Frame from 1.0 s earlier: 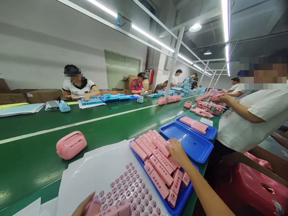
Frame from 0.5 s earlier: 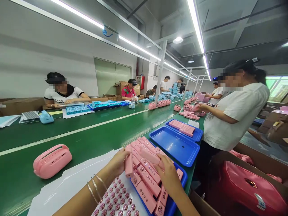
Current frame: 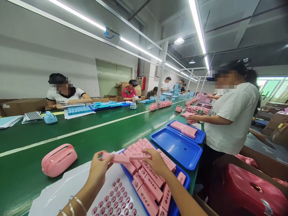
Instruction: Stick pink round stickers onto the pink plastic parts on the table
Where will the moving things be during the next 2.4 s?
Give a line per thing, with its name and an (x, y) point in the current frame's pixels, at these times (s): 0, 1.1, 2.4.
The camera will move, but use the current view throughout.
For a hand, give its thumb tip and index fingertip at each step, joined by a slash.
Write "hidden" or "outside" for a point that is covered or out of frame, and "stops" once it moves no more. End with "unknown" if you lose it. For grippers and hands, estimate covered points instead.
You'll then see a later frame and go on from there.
bunch of pink plastic bars: (116, 158) (139, 157) (141, 157)
pink plastic bar: (137, 154) (159, 161) hidden
left hand: (112, 154)/(106, 152) (142, 162)/(140, 153) (145, 182)/(154, 172)
right hand: (145, 159)/(142, 152) (159, 167)/(165, 156) (145, 142)/(144, 139)

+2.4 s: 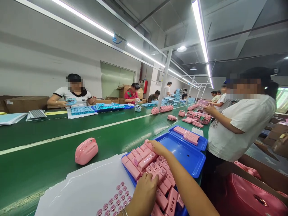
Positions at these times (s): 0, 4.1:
blue tray of pink parts: (154, 181) (159, 176)
right hand: (148, 146)/(147, 143) (184, 194)/(187, 192)

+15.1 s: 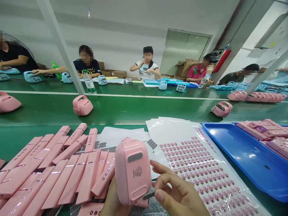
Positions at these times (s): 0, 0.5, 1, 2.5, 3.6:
pink speaker with handle: (133, 171) (134, 171) (136, 170) (155, 102) (155, 104)
gray rubber foot pad: (149, 196) (142, 195) (142, 194) hidden hidden
left hand: (125, 163)/(131, 160) (135, 175)/(135, 171) (138, 172)/(135, 171) (147, 99)/(146, 100) (128, 157)/(123, 154)
right hand: (155, 190)/(156, 194) (147, 190)/(150, 195) (146, 190)/(149, 194) (211, 166)/(207, 164) (176, 142)/(174, 139)

